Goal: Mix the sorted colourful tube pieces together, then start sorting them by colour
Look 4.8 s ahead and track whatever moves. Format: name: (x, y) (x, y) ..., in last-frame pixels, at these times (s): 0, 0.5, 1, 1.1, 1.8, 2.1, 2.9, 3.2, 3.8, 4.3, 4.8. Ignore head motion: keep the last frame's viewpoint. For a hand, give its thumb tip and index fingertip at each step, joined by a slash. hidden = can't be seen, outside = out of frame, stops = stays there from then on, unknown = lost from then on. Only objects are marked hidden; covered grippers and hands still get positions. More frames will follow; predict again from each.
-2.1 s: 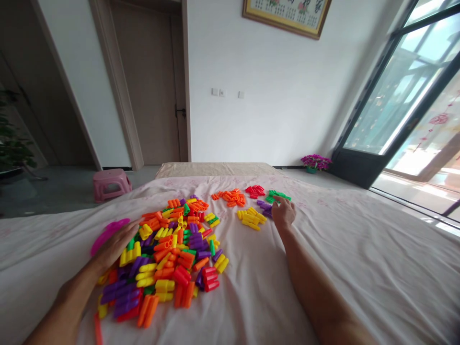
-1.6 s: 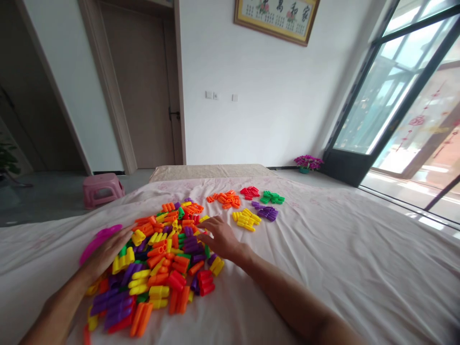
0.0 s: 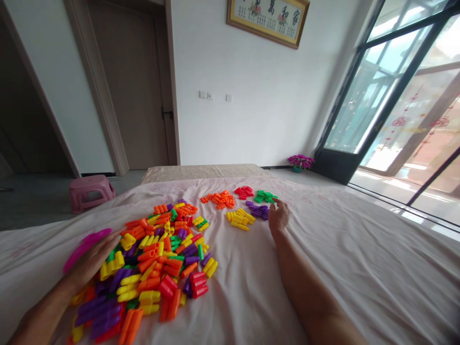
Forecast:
green tube piece: (202, 223) (202, 223) (202, 223) (202, 223) (202, 223) (201, 223) (200, 222) (199, 222) (268, 196) (264, 195) (268, 196)
right hand: (273, 204)/(272, 200) (208, 235)/(204, 231) (202, 241)/(198, 240) (198, 246)/(194, 243) (204, 236)/(203, 236) (204, 230)/(199, 225) (203, 225)/(203, 221) (198, 230)/(198, 221) (267, 191)/(268, 191) (265, 196)/(263, 192) (209, 228)/(204, 223)

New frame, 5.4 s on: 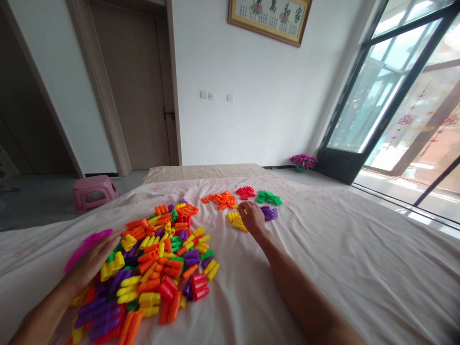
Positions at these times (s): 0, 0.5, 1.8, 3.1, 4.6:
yellow tube block: (199, 232) (199, 232) (199, 232) (242, 211) (242, 214)
right hand: (239, 208)/(240, 209) (213, 225)/(211, 226) (209, 231)/(202, 222) (240, 210)/(238, 205) (219, 255)/(215, 251)

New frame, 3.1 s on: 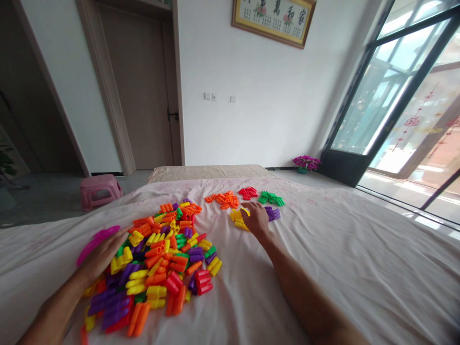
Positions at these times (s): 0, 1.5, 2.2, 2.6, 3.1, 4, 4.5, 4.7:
single yellow tube: (213, 265) (213, 265) (213, 266) (229, 230) (232, 231) (238, 232) stops
single yellow tube: (216, 268) (216, 268) (216, 268) (216, 268) (216, 268) (241, 221) (245, 222) hidden
right hand: (242, 210)/(241, 205) (222, 252)/(218, 248) (218, 276)/(212, 265) (231, 232)/(230, 230) (228, 249)/(224, 245) (241, 223)/(240, 220) (216, 248)/(205, 249) (215, 252)/(209, 250)

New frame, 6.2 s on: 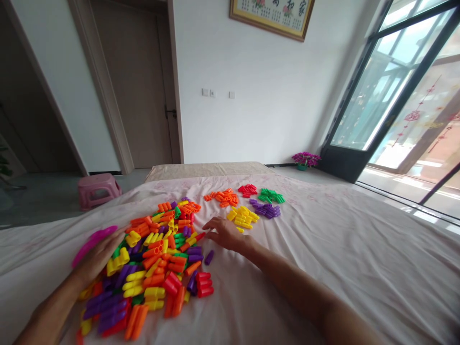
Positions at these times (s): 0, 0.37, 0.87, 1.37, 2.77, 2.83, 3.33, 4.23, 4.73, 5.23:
single red tube: (201, 236) (201, 237) hidden hidden (214, 217) (221, 208) (255, 190) (248, 191) hidden hidden
single orange tube: (185, 246) (185, 246) (200, 224) (204, 220) (226, 200) hidden hidden hidden hidden hidden
small yellow tube piece: (192, 241) (195, 240) (207, 229) (210, 225) (240, 214) hidden hidden hidden hidden hidden
single orange tube: hidden hidden hidden hidden (200, 242) (200, 242) (200, 242) (200, 242) (227, 198) (224, 196)
left hand: (121, 234)/(129, 229) (122, 234)/(133, 230) (123, 235)/(131, 229) (121, 232)/(128, 227) (172, 227)/(170, 206) unknown
right hand: (206, 236)/(204, 231) (198, 244)/(198, 239) (211, 230)/(210, 230) (213, 224)/(214, 228) (213, 217)/(209, 215) (222, 209)/(217, 208) (254, 187)/(254, 185) (201, 245)/(204, 241) (230, 203)/(229, 204) (220, 211)/(217, 210)

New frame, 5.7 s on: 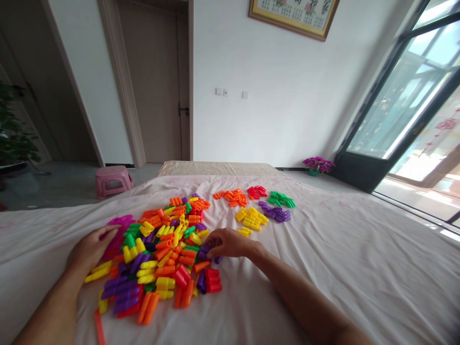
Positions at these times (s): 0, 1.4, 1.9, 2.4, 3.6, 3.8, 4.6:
purple tube piece: (207, 248) (276, 212) hidden hidden hidden hidden hidden
single purple tube: (218, 258) (218, 258) (224, 241) (276, 211) (281, 213) hidden hidden
green tube block: hidden (205, 249) (205, 249) (205, 249) (229, 214) (269, 197) (279, 199)
right hand: (209, 259)/(206, 246) (231, 234)/(227, 230) (225, 246)/(222, 240) (276, 205)/(277, 202) (232, 216)/(233, 213) (269, 198)/(270, 197) (237, 215)/(234, 213)

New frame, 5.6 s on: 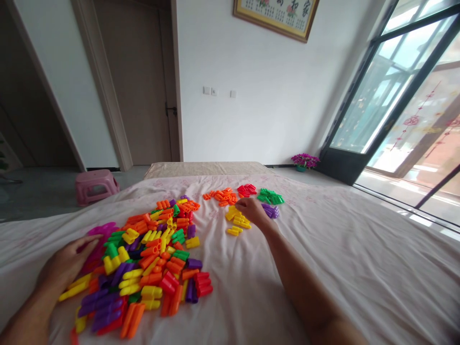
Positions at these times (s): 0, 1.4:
yellow double tube block: (193, 242) (238, 214)
right hand: (239, 206)/(238, 210) (236, 216)/(237, 212)

